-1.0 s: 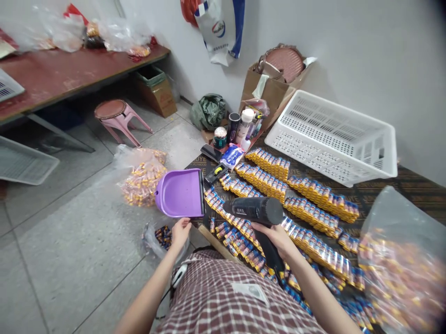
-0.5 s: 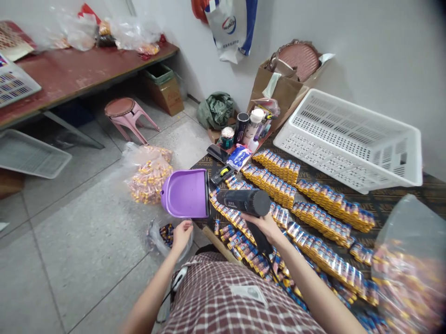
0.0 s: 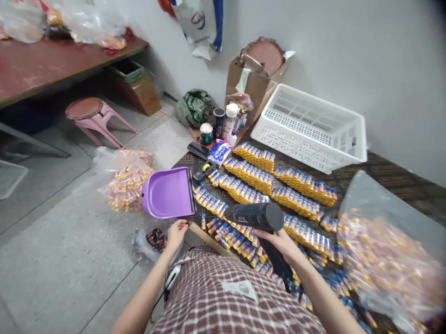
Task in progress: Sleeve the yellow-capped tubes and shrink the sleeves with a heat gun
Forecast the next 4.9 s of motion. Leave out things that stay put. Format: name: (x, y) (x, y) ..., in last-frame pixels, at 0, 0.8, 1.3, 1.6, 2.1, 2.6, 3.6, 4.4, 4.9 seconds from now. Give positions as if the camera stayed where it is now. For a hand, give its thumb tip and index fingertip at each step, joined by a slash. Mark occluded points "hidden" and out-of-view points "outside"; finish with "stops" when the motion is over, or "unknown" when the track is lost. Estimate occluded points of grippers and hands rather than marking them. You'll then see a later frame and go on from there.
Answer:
black heat gun: (262, 220) (346, 298) outside outside outside (367, 326) (290, 254) (363, 333) outside
left hand: (186, 225)/(187, 223) (238, 231)/(239, 226) (261, 245)/(257, 225) (273, 256)/(269, 235) (301, 266)/(292, 246) (245, 235)/(241, 231) (223, 234)/(222, 232) (237, 241)/(234, 237) (251, 261)/(244, 255)
right hand: (254, 230)/(255, 230) (331, 302)/(320, 298) outside outside outside outside (283, 266)/(280, 256) outside outside

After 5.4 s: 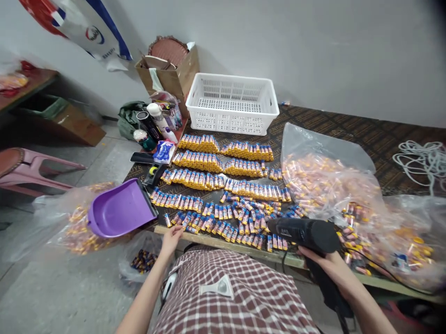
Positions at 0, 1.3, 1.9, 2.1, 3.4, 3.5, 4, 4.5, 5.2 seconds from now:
black heat gun: (309, 238) (165, 195) (230, 213) (243, 217) (252, 223) (246, 220) (219, 214) (195, 206) (224, 217)
left hand: (185, 228)/(184, 227) (135, 218)/(139, 216) (178, 202)/(174, 195) (190, 203)/(177, 194) (192, 202)/(194, 202) (182, 205)/(183, 205) (161, 214)/(162, 214) (146, 216)/(149, 215) (168, 200)/(161, 188)
right hand: (297, 247)/(299, 251) (160, 206)/(167, 203) (219, 222)/(225, 224) (232, 226)/(235, 232) (244, 231)/(245, 240) (237, 229)/(239, 237) (210, 223)/(215, 228) (187, 217)/(192, 222) (214, 226)/(219, 236)

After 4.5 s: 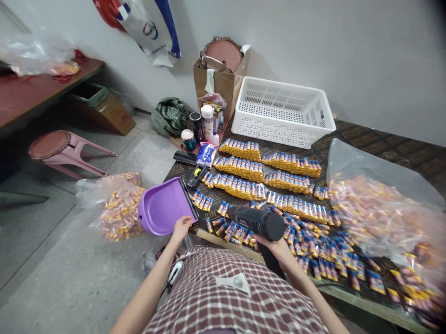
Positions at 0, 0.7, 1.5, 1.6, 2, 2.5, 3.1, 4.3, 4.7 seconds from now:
black heat gun: (261, 224) (298, 243) (307, 232) (295, 229) (290, 229) (291, 234) (265, 211) (241, 216) (231, 212)
left hand: (193, 220)/(193, 219) (211, 205)/(204, 192) (211, 207)/(206, 198) (210, 207)/(206, 198) (222, 211)/(219, 202) (221, 209)/(216, 200) (195, 217)/(193, 214) (194, 203)/(193, 199) (177, 214)/(176, 211)
right hand: (255, 236)/(257, 241) (289, 252)/(292, 263) (298, 240)/(298, 236) (287, 237)/(287, 236) (282, 237)/(281, 236) (283, 243)/(285, 252) (257, 219)/(258, 217) (238, 228)/(239, 219) (229, 224)/(230, 214)

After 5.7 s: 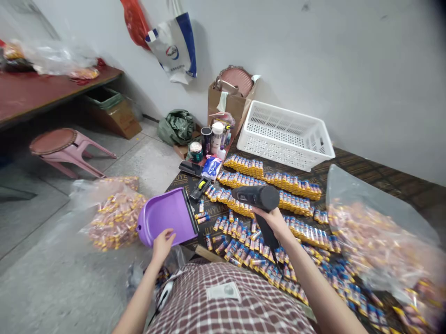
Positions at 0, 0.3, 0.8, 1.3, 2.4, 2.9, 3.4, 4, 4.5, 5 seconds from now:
black heat gun: (259, 201) (299, 222) (296, 215) (360, 254) (300, 216) (265, 201) (246, 196) (256, 196) (301, 213) (302, 223)
left hand: (174, 234)/(174, 231) (182, 231)/(182, 229) (210, 214)/(213, 213) (255, 207)/(244, 190) (231, 229)/(220, 218) (217, 216)/(208, 204) (190, 222)/(187, 218) (194, 222)/(193, 218) (209, 206)/(212, 203) (230, 198)/(235, 195)
right hand: (253, 209)/(255, 211) (293, 228)/(289, 230) (291, 221)/(287, 222) (350, 258)/(345, 258) (298, 224)/(292, 222) (261, 209)/(260, 209) (241, 204)/(242, 204) (249, 203)/(249, 204) (296, 218)/(292, 221) (302, 229)/(296, 230)

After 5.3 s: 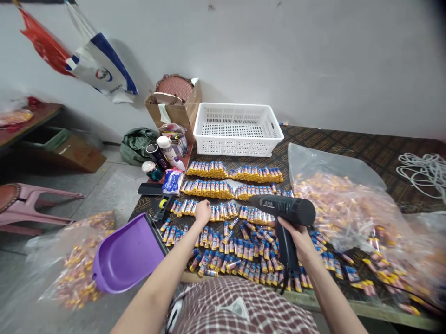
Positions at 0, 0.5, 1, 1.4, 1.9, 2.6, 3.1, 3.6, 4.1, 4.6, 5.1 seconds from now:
black heat gun: (286, 214) (288, 224) (255, 217) (244, 217) (217, 219) (229, 234) (243, 237) (210, 219) (210, 207) (256, 217) (220, 213)
yellow-capped tube with blue sleeve: hidden hidden hidden hidden hidden (165, 256) (167, 256) (164, 258) (170, 228) hidden hidden
left hand: (208, 207)/(210, 204) (228, 224)/(226, 218) (210, 213)/(199, 202) (205, 232)/(197, 219) (189, 241)/(184, 234) (167, 255)/(167, 248) (169, 254)/(170, 248) (165, 257)/(168, 251) (171, 229)/(174, 225) (195, 210)/(190, 201) (181, 228)/(176, 219)
right hand: (277, 220)/(276, 222) (281, 231)/(281, 231) (252, 225)/(251, 226) (241, 225)/(241, 226) (213, 229)/(215, 227) (227, 248)/(230, 245) (238, 251)/(243, 249) (203, 229)/(207, 220) (204, 217)/(207, 213) (250, 225)/(250, 225) (216, 223)/(219, 220)

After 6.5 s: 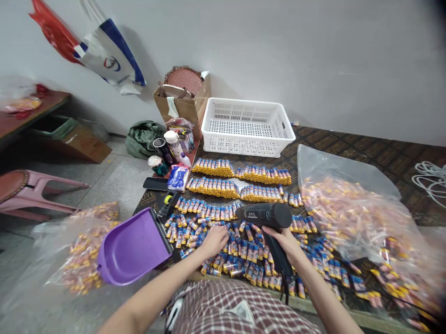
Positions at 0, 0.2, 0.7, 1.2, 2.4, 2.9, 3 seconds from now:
black heat gun: (268, 220) (254, 218) (230, 212) (207, 206) hidden (283, 221) (276, 219)
left hand: (227, 236)/(228, 235) (218, 245)/(221, 244) (196, 247)/(201, 245) (184, 249)/(188, 246) (187, 244)/(191, 243) (215, 213)/(222, 211) (211, 212)/(218, 209)
right hand: (263, 227)/(263, 226) (251, 226)/(250, 229) (226, 221)/(228, 221) (201, 215)/(206, 213) unknown

